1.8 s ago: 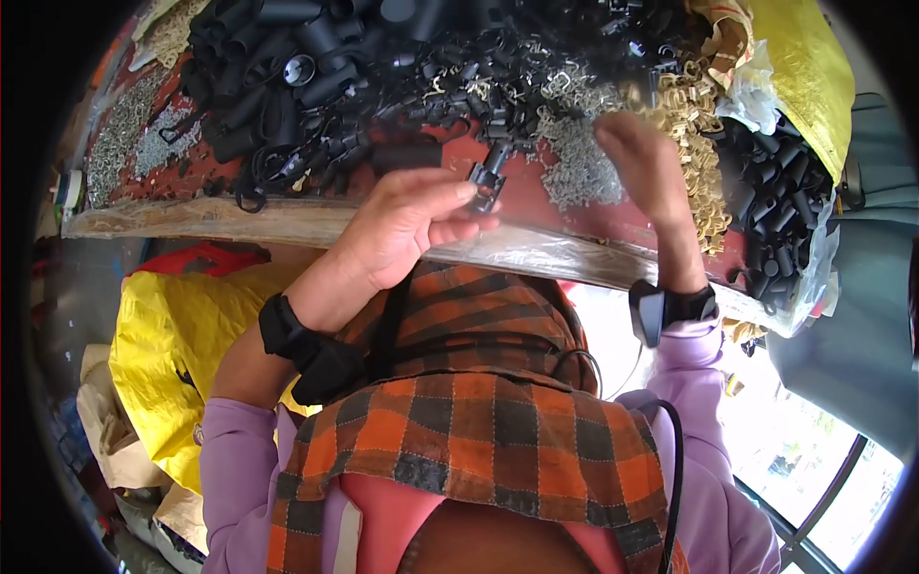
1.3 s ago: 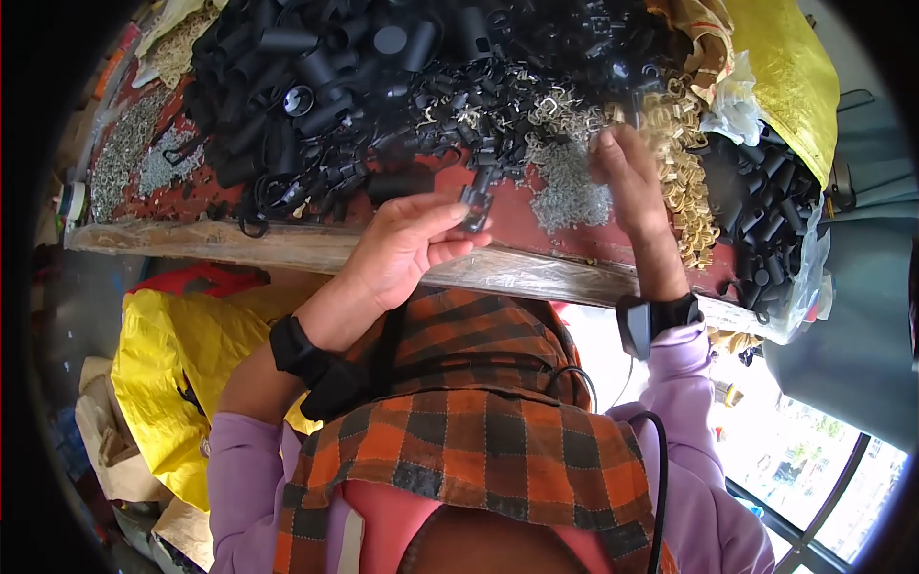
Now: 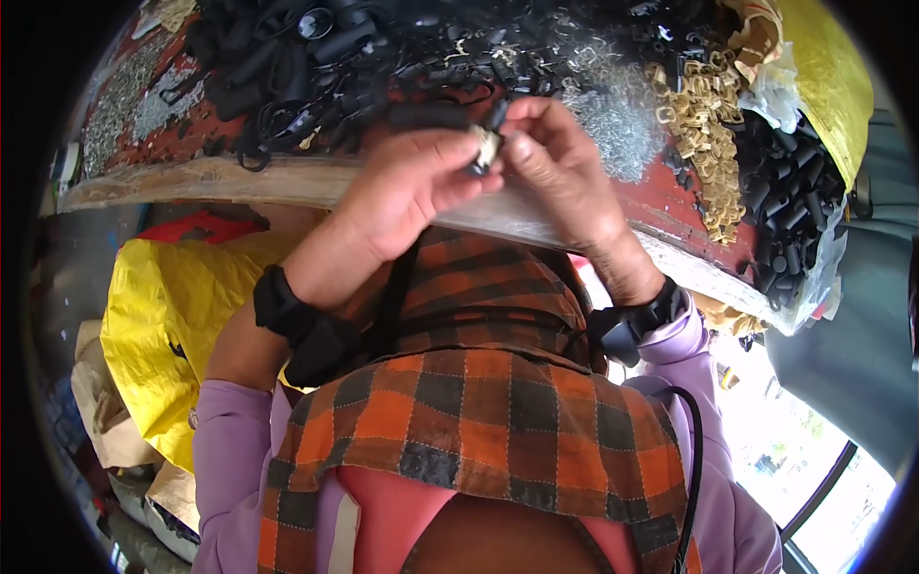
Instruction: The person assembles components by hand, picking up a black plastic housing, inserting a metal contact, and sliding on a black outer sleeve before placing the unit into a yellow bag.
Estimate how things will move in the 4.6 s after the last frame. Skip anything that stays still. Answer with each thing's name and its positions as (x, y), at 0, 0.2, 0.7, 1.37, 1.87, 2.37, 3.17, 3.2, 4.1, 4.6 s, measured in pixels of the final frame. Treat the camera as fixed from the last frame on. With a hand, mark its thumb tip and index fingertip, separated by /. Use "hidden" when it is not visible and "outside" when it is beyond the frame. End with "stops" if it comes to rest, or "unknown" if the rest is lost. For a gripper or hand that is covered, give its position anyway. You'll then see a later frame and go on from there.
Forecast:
black plastic inner housing: (488, 139) (415, 104) (422, 101) (471, 103) (484, 115) (476, 69) (475, 71) (471, 80) (432, 164) (413, 214)
brass-colored clip: (485, 146) (417, 105) (421, 112) (469, 121) (467, 99) (466, 78) (447, 80) (443, 87) (424, 165) (414, 212)
small black button: hidden hidden hidden (504, 127) (492, 122) hidden hidden hidden (478, 152) (466, 215)
black outer sleeve with strap: outside outside outside outside outside outside (550, 82) (535, 96) (493, 154) (458, 214)
left hand: (461, 138)/(489, 144) (397, 96)/(421, 106) (406, 106)/(420, 103) (450, 115)/(461, 107) (466, 114)/(478, 108) (450, 59)/(468, 75) (428, 69)/(449, 66) (431, 74)/(452, 71) (456, 138)/(459, 134) (447, 134)/(507, 163)
right hand: (510, 138)/(507, 111) (531, 153)/(536, 140) (530, 114)/(527, 108) (515, 125)/(501, 91) (493, 131)/(490, 110) (496, 41)/(528, 11) (574, 48)/(540, 45) (548, 60)/(517, 63) (522, 101)/(478, 126) (494, 154)/(477, 135)

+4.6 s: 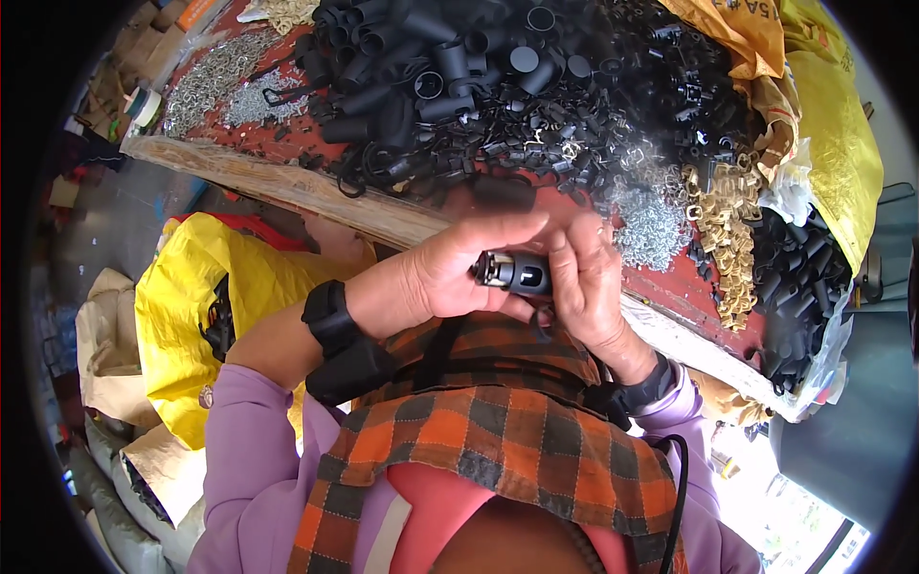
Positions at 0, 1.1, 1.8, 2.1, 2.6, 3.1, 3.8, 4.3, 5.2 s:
black outer sleeve with strap: (527, 274) (533, 167) (213, 364) hidden hidden hidden hidden hidden hidden
left hand: (530, 212)/(566, 241) (509, 209)/(541, 163) (205, 368)/(200, 325) (303, 234)/(302, 213) (616, 214)/(622, 205) (655, 225)/(645, 221) (658, 143)/(666, 129) (666, 114)/(666, 94) (571, 261)/(577, 259)
right hand: (558, 233)/(548, 216) (573, 219)/(597, 184) (548, 244)/(544, 226) (546, 239)/(544, 230) (621, 223)/(618, 204) (658, 227)/(653, 218) (672, 263)/(669, 267) (669, 274)/(669, 280) (593, 288)/(596, 277)

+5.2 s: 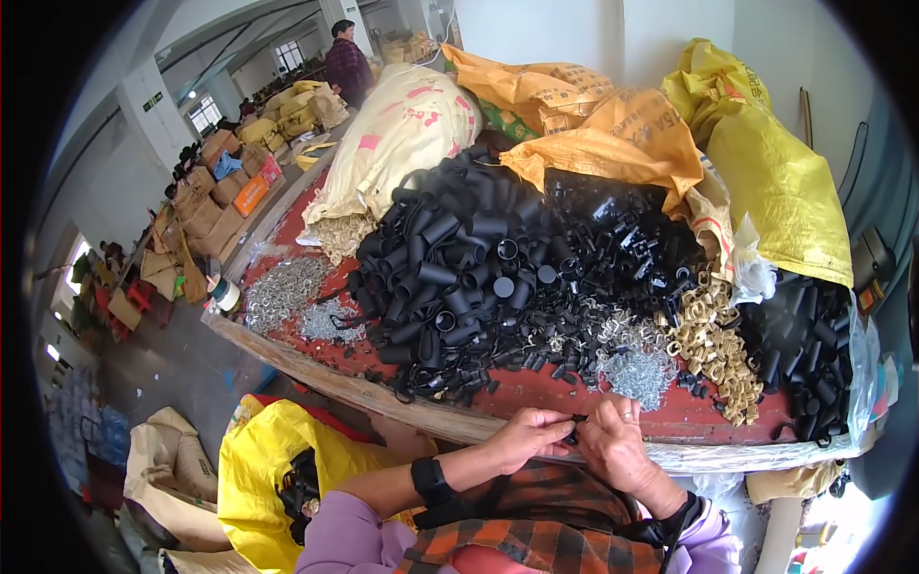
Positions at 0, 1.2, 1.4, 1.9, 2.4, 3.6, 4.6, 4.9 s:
black plastic inner housing: (576, 428) (559, 434) (546, 421) (521, 388) (521, 365) (541, 400) (527, 398) (537, 399)
left hand: (569, 424)/(578, 422) (551, 423)/(565, 423) (536, 410)/(551, 413) (504, 389)/(522, 387) (508, 368)/(521, 364) (523, 394)/(541, 390) (517, 399)/(530, 399) unknown
right hand: (587, 440)/(584, 431) (566, 433)/(560, 427) (547, 422)/(548, 415) (559, 339)/(565, 333) (566, 337)/(567, 341) (551, 402)/(556, 401) (682, 344)/(684, 342) (685, 341)/(690, 338)

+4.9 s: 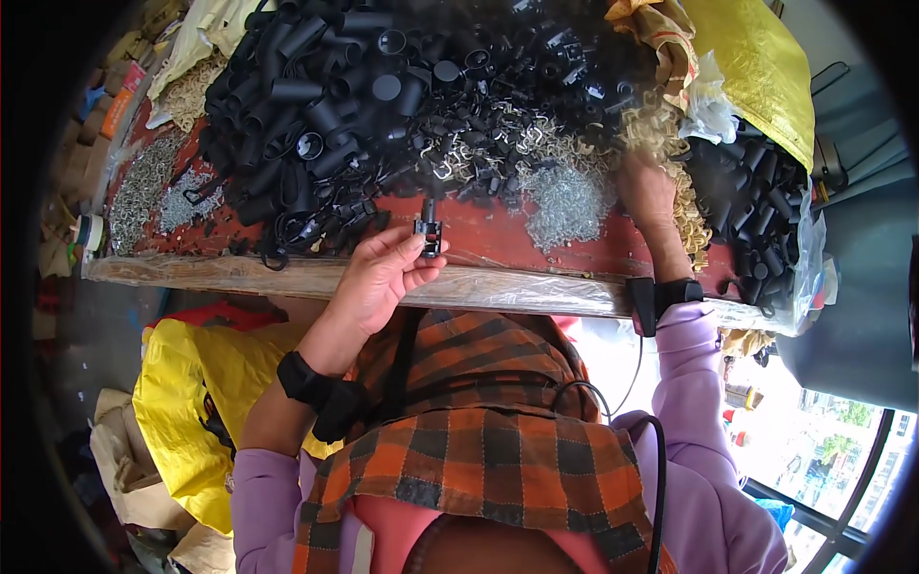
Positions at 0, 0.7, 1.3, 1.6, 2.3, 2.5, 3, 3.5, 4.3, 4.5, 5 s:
black plastic inner housing: (445, 232) (484, 232) (455, 228) (467, 240) (340, 187) (346, 186) (400, 204) (387, 200) (387, 220) (387, 236) (388, 277)
brass-colored clip: hidden (503, 249) (498, 230) (469, 255) (342, 198) (348, 197) (364, 203) (382, 209) (377, 227) (379, 241) (386, 279)
small black button: hidden hidden hidden hidden hidden (374, 210) (403, 204) (406, 208) (412, 214) (418, 236) (431, 259)
black outer sleeve with strap: (386, 88) (386, 88) (386, 88) (386, 88) (386, 88) (386, 88) (386, 88) (386, 88) (430, 205) (433, 228) (447, 259)
right hand: (622, 168)/(628, 165) (514, 236)/(509, 242) (507, 221)/(511, 223) (478, 244)/(481, 244) (395, 225)/(385, 213) (383, 218)/(378, 202) (400, 217)/(406, 186) (413, 173)/(405, 157) (437, 236)/(437, 185) (446, 260)/(442, 207) (450, 286)/(444, 243)

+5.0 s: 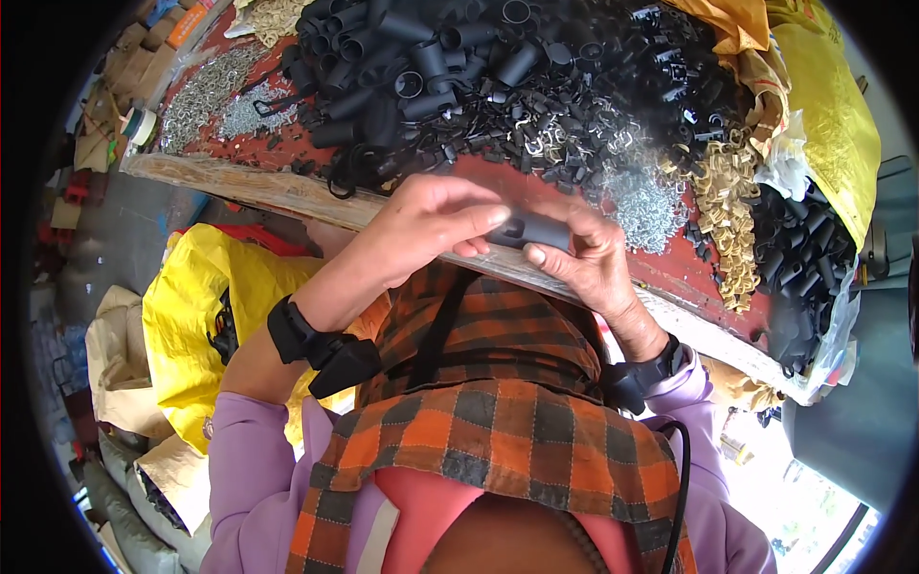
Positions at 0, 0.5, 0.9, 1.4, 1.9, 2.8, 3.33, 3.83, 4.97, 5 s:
black plastic inner housing: (465, 232) (456, 275) hidden hidden hidden hidden hidden hidden hidden hidden
brass-colored clip: (462, 234) (460, 274) hidden hidden hidden hidden hidden hidden hidden hidden
small black button: (513, 227) (491, 283) (459, 293) hidden hidden hidden hidden hidden hidden hidden
black outer sleeve with strap: (531, 230) (501, 281) (466, 288) (232, 283) (349, 260) hidden hidden hidden hidden hidden
left hand: (499, 212)/(506, 204) (496, 192)/(553, 229) (494, 205)/(533, 238) (195, 227)/(246, 230) (340, 187)/(373, 214) (306, 248)/(299, 223) (489, 218)/(485, 200) (524, 193)/(522, 196) (599, 98)/(608, 80) (594, 97)/(603, 79)
right hand: (526, 257)/(528, 214) (495, 311)/(495, 253) (460, 320)/(452, 252) (507, 251)/(512, 198) (485, 260)/(479, 225) (545, 175)/(550, 173) (544, 179)/(545, 180) (540, 193)/(544, 195) (638, 274)/(643, 283) (639, 277)/(645, 287)

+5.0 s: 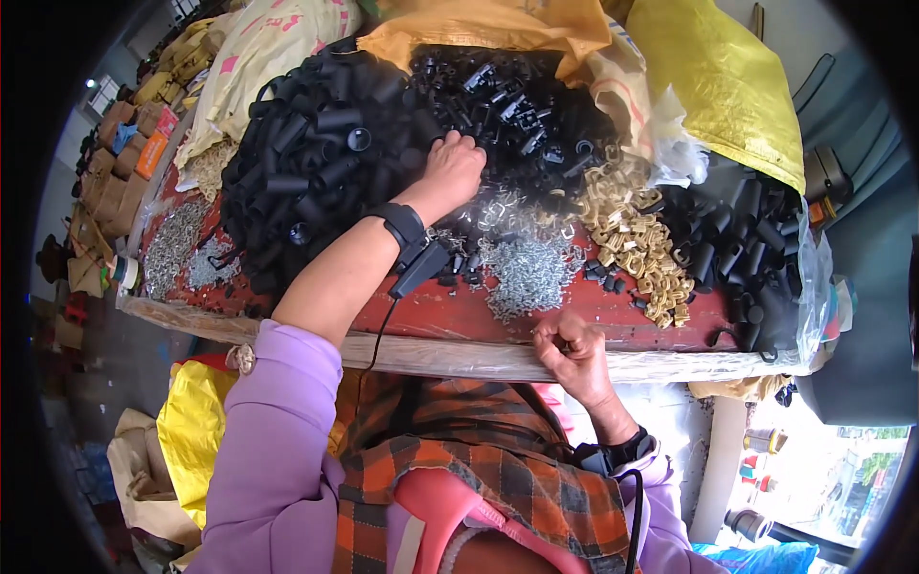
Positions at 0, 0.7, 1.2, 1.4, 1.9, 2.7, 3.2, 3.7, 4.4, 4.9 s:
black plastic inner housing: hidden hidden (472, 304) (466, 321) (460, 337) (387, 282) (397, 273) (407, 280) (423, 303) (428, 309)
left hand: (472, 176)/(475, 156) (475, 193)/(479, 178) (451, 301)/(470, 295) (447, 319)/(463, 313) (453, 347)/(467, 335) (373, 283)/(385, 275) (379, 274)/(397, 265) (386, 283)/(409, 278) (406, 300)/(420, 291) (412, 305)/(425, 298)
right hand: (538, 336)/(547, 343) (541, 331)/(550, 337) (479, 327)/(485, 326) (473, 340)/(473, 334) (468, 352)/(464, 345) (442, 234)/(450, 230) (443, 238)/(447, 258) (433, 291)/(438, 293) (434, 307)/(439, 301) (442, 314)/(442, 311)

